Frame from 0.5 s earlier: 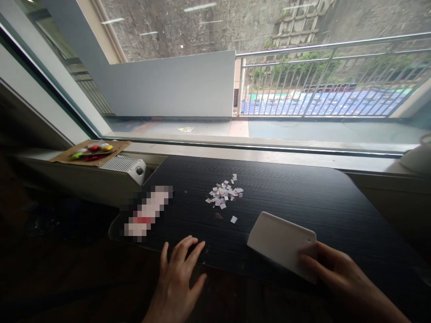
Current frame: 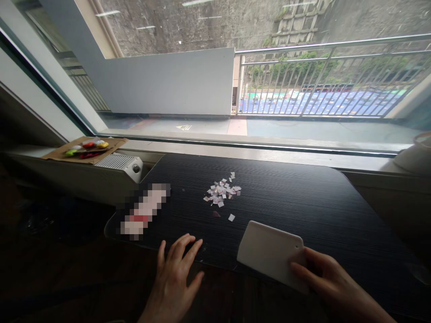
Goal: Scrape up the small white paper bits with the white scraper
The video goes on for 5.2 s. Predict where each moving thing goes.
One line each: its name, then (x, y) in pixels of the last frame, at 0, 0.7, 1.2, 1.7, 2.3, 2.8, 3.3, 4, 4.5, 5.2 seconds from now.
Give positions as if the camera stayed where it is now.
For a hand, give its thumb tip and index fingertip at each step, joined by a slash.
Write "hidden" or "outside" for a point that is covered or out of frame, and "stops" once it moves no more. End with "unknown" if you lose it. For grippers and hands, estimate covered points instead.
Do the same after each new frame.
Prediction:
white plastic scraper: (271, 254) (269, 257) (266, 253) (265, 246) (247, 219) (252, 228) (244, 241) (254, 229) (251, 198) (237, 201)
right hand: (289, 262)/(285, 265) (286, 265)/(280, 265) (284, 262)/(281, 267) (281, 260)/(277, 265) (261, 230)/(258, 236) (269, 240)/(265, 243) (258, 246)/(255, 251) (271, 235)/(268, 244) (265, 203)/(261, 209) (253, 208)/(252, 213)

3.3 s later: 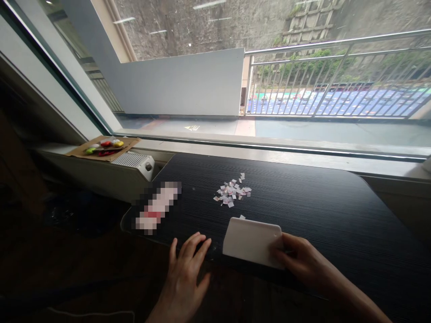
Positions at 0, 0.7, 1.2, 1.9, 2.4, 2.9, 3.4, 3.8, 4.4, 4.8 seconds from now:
white plastic scraper: (253, 242) (264, 231) (261, 200) (246, 202) (263, 206) (282, 203) (280, 206) (278, 211) (285, 203) (284, 209)
small white paper square: (242, 217) (242, 217) (242, 217) (242, 217) (242, 217) (242, 217) (245, 208) (242, 217) stops
right hand: (269, 248)/(265, 253) (283, 238)/(279, 247) (276, 205)/(272, 211) (264, 209)/(262, 215) (274, 213)/(272, 214) (295, 214)/(291, 214) (293, 215)/(289, 219) (292, 220)/(288, 224) (301, 213)/(296, 214) (302, 219)/(297, 221)

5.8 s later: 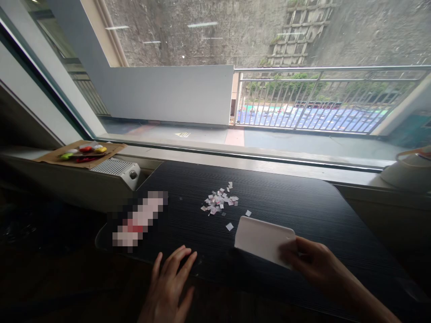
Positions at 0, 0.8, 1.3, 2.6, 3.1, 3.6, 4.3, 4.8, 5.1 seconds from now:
white plastic scraper: (265, 240) (256, 221) (252, 262) (293, 245) (262, 216) (283, 259) (310, 279) (310, 275) (318, 287)
small white paper square: (230, 226) (230, 226) (229, 234) (260, 253) (260, 253) (279, 294) hidden hidden hidden
right hand: (284, 252)/(282, 259) (270, 230)/(267, 231) (268, 267)/(264, 272) (304, 251)/(301, 251) (276, 219)/(275, 222) (302, 262)/(299, 267) (335, 291)/(332, 296) (333, 288)/(334, 294) (345, 299)/(343, 306)

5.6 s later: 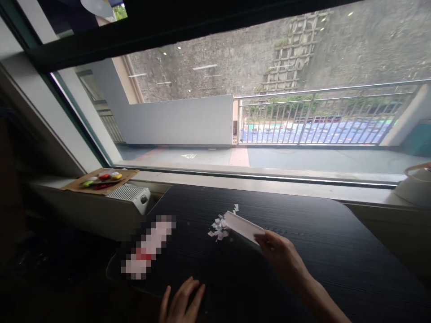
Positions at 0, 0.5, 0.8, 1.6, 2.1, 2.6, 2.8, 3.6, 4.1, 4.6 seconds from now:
white plastic scraper: (245, 229) (243, 248) (241, 255) (266, 255) (264, 262) (270, 281) (278, 275) (252, 280) (279, 275) (300, 272)
pile of white paper bits: (222, 226) (220, 233) (218, 234) (223, 237) (222, 232) stops
right hand: (257, 240)/(253, 246) (258, 256)/(256, 265) (258, 265)/(257, 278) (282, 268)/(278, 274) (285, 277)/(282, 285) (290, 291)/(287, 301) (298, 292)/(293, 297) (277, 292)/(274, 301) (298, 289)/(295, 297) (318, 289)/(316, 292)

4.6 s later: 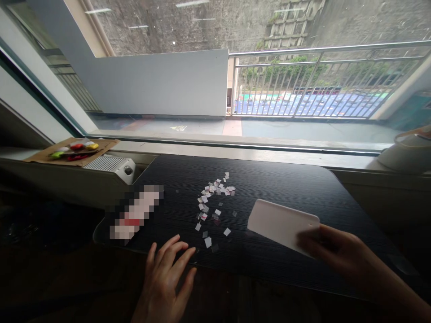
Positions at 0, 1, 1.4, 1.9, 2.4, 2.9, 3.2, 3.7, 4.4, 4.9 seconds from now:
white plastic scraper: (283, 226) (259, 254) (259, 255) (249, 235) (240, 247) (241, 246) (244, 246) (250, 245) (259, 229) (276, 232)
left hand: (185, 267)/(194, 251) (184, 272)/(194, 256) (182, 274)/(193, 258) (181, 277)/(191, 257) (181, 276)/(192, 258) (181, 277)/(191, 259) (181, 276)/(191, 258) (185, 267)/(197, 255) (187, 265)/(197, 253) (192, 262)/(204, 253)
right hand: (297, 238)/(294, 240) (275, 265)/(271, 270) (277, 260)/(271, 264) (263, 246)/(259, 247) (254, 254)/(249, 256) (254, 252)/(250, 254) (256, 252)/(251, 252) (265, 248)/(262, 253) (278, 241)/(277, 248) (286, 246)/(284, 249)

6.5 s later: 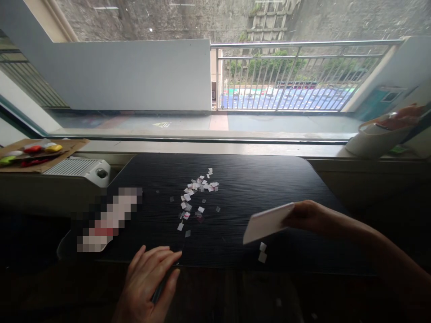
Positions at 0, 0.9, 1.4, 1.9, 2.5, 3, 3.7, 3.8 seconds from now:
white plastic scraper: (269, 223) (277, 242) (283, 239) (191, 188) (175, 195) (170, 229) (183, 224) (180, 227)
left hand: (173, 270)/(181, 256) (170, 276)/(178, 260) (170, 274)/(179, 260) (155, 280)/(163, 262) (144, 280)/(153, 264) (133, 288)/(143, 275) (124, 292)/(133, 278) (124, 287)/(133, 273)
right hand: (282, 224)/(281, 227) (296, 252)/(294, 256) (298, 251)/(294, 250) (204, 194)/(204, 200) (190, 192)/(194, 201) (186, 219)/(182, 227) (193, 235)/(184, 239) (189, 239)/(180, 242)

